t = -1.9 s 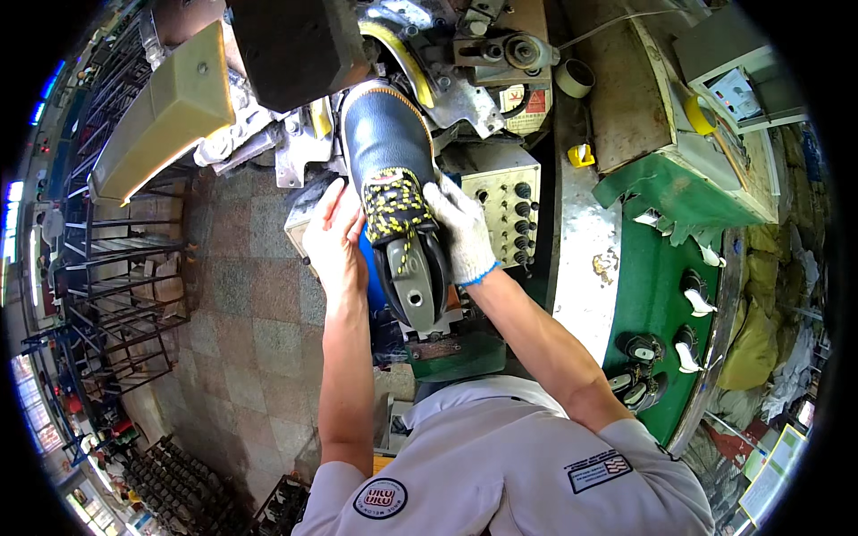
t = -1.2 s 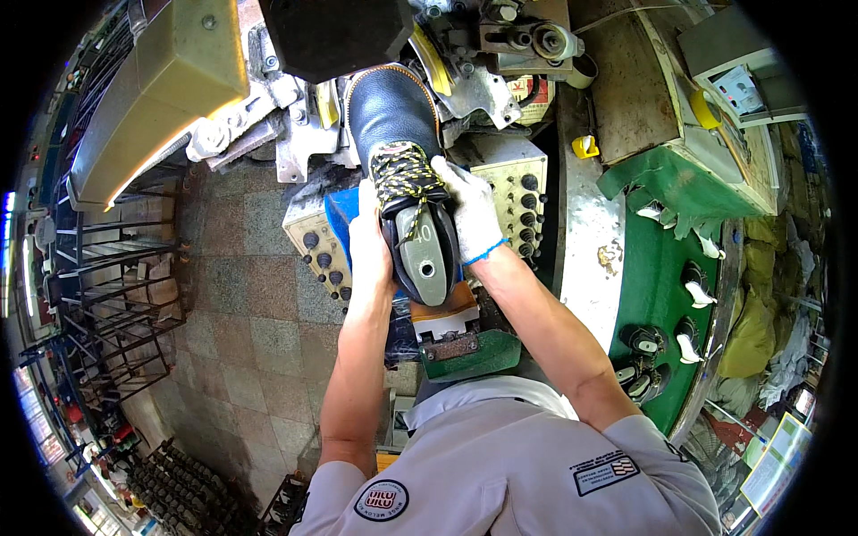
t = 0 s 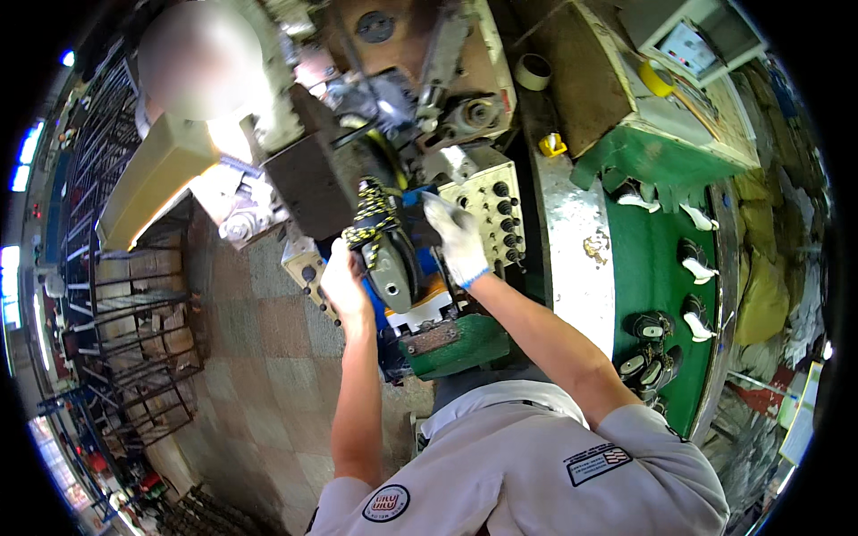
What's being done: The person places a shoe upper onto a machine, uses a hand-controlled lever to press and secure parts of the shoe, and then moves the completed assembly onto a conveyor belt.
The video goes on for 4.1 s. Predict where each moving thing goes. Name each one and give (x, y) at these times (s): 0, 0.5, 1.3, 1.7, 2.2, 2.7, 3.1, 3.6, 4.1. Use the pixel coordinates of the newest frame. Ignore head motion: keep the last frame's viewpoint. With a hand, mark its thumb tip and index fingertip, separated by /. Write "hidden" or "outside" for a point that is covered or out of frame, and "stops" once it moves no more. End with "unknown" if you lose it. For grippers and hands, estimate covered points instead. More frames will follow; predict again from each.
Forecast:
black shoe with yellow laces: (382, 241) (517, 257) (517, 257) (517, 257) (517, 257) hidden hidden hidden hidden
black shoe with yellow laces: (697, 319) (697, 319) (694, 327) (709, 306) (546, 263) (393, 221) (378, 209) (367, 207) (376, 209)
left hand: (334, 245)/(353, 244) (373, 238)/(338, 250) (438, 190)/(413, 191) (360, 230)/(338, 233) (393, 277)/(365, 248) (358, 229)/(346, 207) (343, 219)/(376, 211) (329, 211)/(371, 209) (345, 218)/(382, 214)
right hand: (429, 203)/(420, 197) (630, 299)/(622, 294) (692, 319)/(685, 331) (703, 330)/(694, 298) (570, 264)/(539, 254) (419, 194)/(404, 190) (403, 184)/(388, 186) (395, 185)/(378, 189) (405, 186)/(392, 200)

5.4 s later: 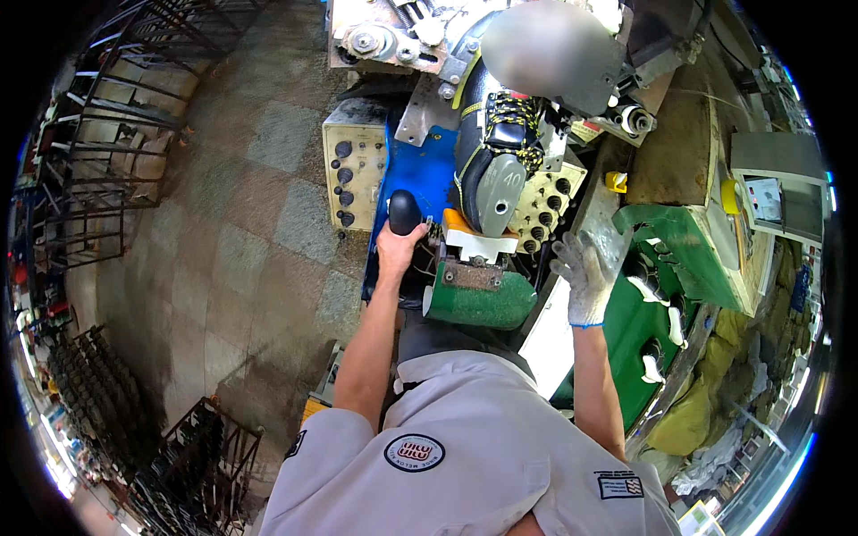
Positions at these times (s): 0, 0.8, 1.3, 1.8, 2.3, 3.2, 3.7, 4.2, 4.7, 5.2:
black shoe with yellow laces: (404, 221) (507, 274) (596, 371) stops
black shoe with yellow laces: (499, 150) (499, 150) (499, 150) hidden hidden hidden hidden hidden hidden (409, 242)
black shoe with yellow laces: (643, 281) (643, 281) (643, 281) (642, 283) (626, 258) (499, 122) (501, 122) (495, 127) (489, 136) (489, 136)
left hand: (425, 228)/(410, 223) (582, 274)/(567, 247) (489, 145)/(446, 152) (296, 204)/(290, 197) (604, 201)/(587, 187) (451, 104)/(463, 114) (451, 104)/(483, 120) (448, 107)/(478, 122) (425, 227)/(401, 200) (413, 264)/(405, 244)
right hand: (592, 250)/(582, 235) (614, 277)/(613, 221) (619, 338)/(626, 342) (637, 277)/(636, 280) (628, 263)/(609, 243) (516, 125)/(503, 117) (522, 122)/(504, 120) (517, 126)/(498, 128) (578, 211)/(568, 190) (594, 262)/(586, 240)

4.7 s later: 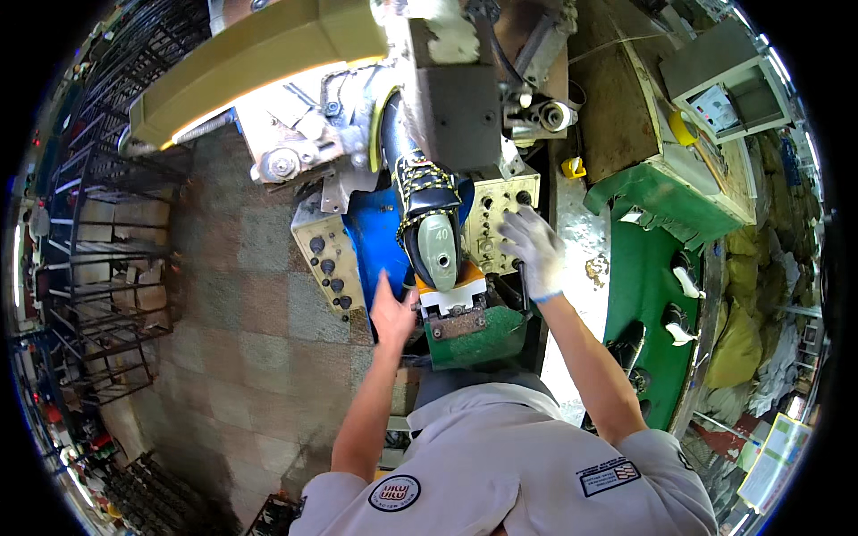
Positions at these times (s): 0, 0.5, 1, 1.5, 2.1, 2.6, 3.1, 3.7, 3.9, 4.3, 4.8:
black shoe with yellow laces: hidden (404, 304) (479, 331) (614, 345) (619, 361) (634, 360) (647, 353) (643, 363) (641, 356) (633, 383) (609, 369)
left hand: (412, 290)/(383, 273) (414, 326)/(401, 310) (449, 357)/(449, 337) (660, 263)/(655, 278) (677, 338)/(686, 312) (682, 370)/(701, 313) (714, 355)/(700, 325) (712, 354)/(700, 352) (709, 349)/(699, 351) (652, 352)/(644, 344) (572, 312)/(566, 307)
right hand: (537, 223)/(522, 207) (568, 265)/(556, 246) (553, 318)/(503, 272) (660, 355)/(639, 295) (651, 361)/(639, 319) (660, 335)/(654, 315) (666, 378)/(687, 342) (668, 383)/(697, 354) (672, 379)/(697, 354) (683, 373)/(673, 365) (670, 332)/(660, 347)

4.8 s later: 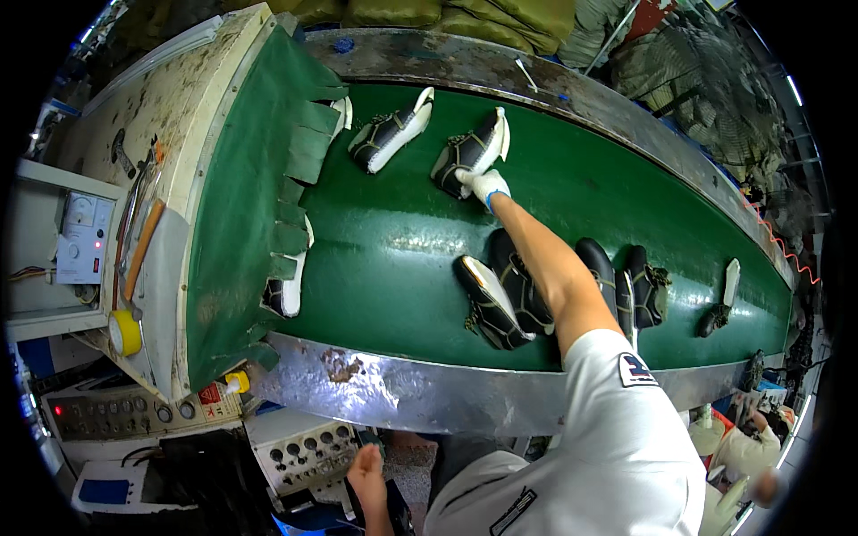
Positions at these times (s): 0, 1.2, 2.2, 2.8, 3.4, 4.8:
black shoe with yellow laces: (471, 154) outside outside outside outside outside
left hand: (376, 451)/(373, 447) outside outside outside outside outside
right hand: (457, 175)/(484, 177) outside outside outside outside outside

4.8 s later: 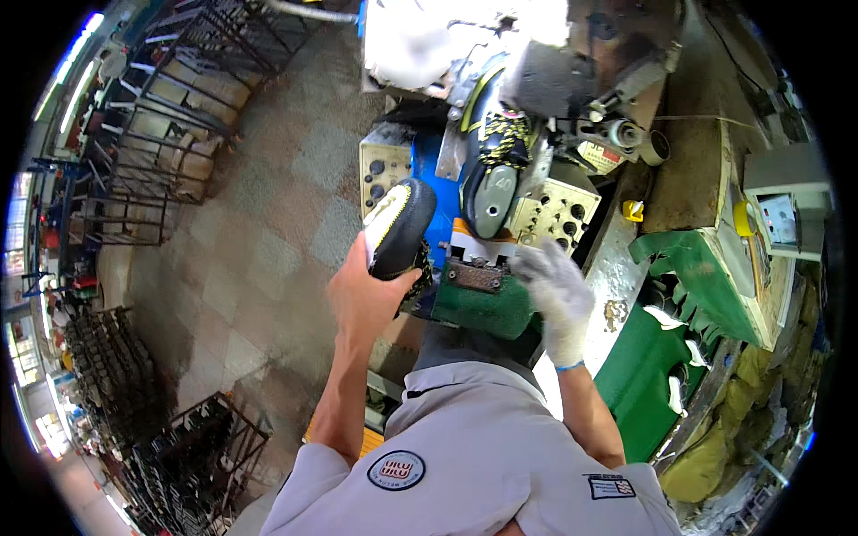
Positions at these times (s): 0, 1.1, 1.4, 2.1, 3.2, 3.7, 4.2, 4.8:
black shoe with yellow laces: (398, 230) (607, 426) stops
black shoe with yellow laces: (497, 150) (487, 150) (545, 269) (582, 345) (599, 405) stops
black shoe with yellow laces: (662, 315) (662, 315) (662, 315) (662, 315) (658, 312) (638, 289) (525, 195) (501, 146)
left hand: (420, 273)/(377, 230) (493, 186)/(475, 165) (494, 285)/(563, 290) (660, 331)/(657, 314) (492, 253)/(486, 235) (589, 226)/(579, 213) (484, 164)/(468, 144) (467, 143)/(487, 150)
right hand: (537, 280)/(549, 240) (619, 312)/(626, 300) (648, 270)/(609, 220) (645, 375)/(651, 314) (652, 298)/(645, 319) (644, 309)/(631, 283) (556, 199)/(535, 183) (533, 147)/(516, 141)

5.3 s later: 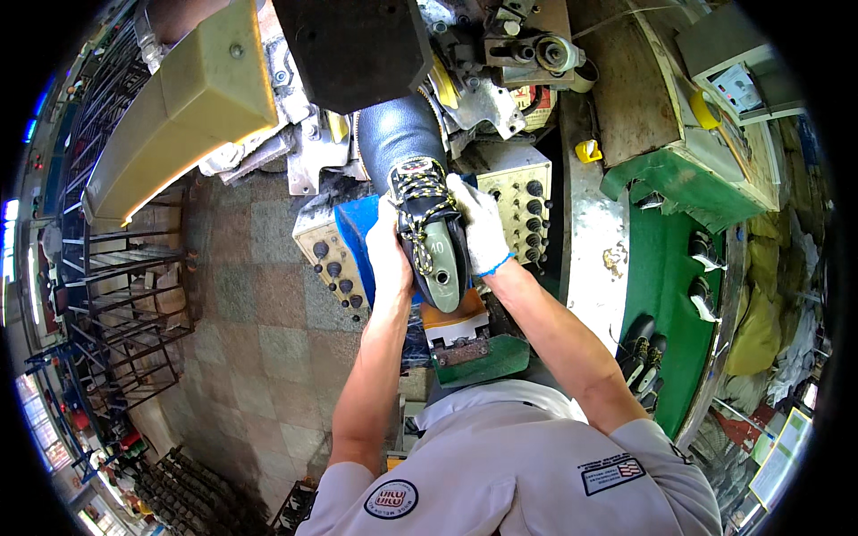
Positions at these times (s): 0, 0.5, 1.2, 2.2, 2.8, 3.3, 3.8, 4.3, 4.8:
black shoe with yellow laces: (418, 201) (419, 209) (415, 204) hidden (377, 225) (394, 258) (410, 289) (410, 289) hidden
black shoe with yellow laces: (702, 299) (702, 299) (702, 299) (705, 311) (663, 276) (493, 274) (462, 244) (434, 221) (410, 202)
left hand: (383, 198)/(413, 192) (390, 206)/(414, 196) (436, 230)/(374, 210) (386, 204)/(348, 202) (397, 242)/(361, 213) (422, 195)/(420, 190) (378, 143)/(383, 150) (365, 188)/(365, 181) (362, 206)/(396, 201)
right hand: (452, 180)/(433, 180) (450, 178)/(432, 188) (616, 267)/(600, 256) (700, 302)/(698, 305) (666, 287)/(650, 275) (523, 257)/(500, 243) (497, 216)/(469, 219) (473, 195)/(451, 196) (443, 173)/(433, 166)

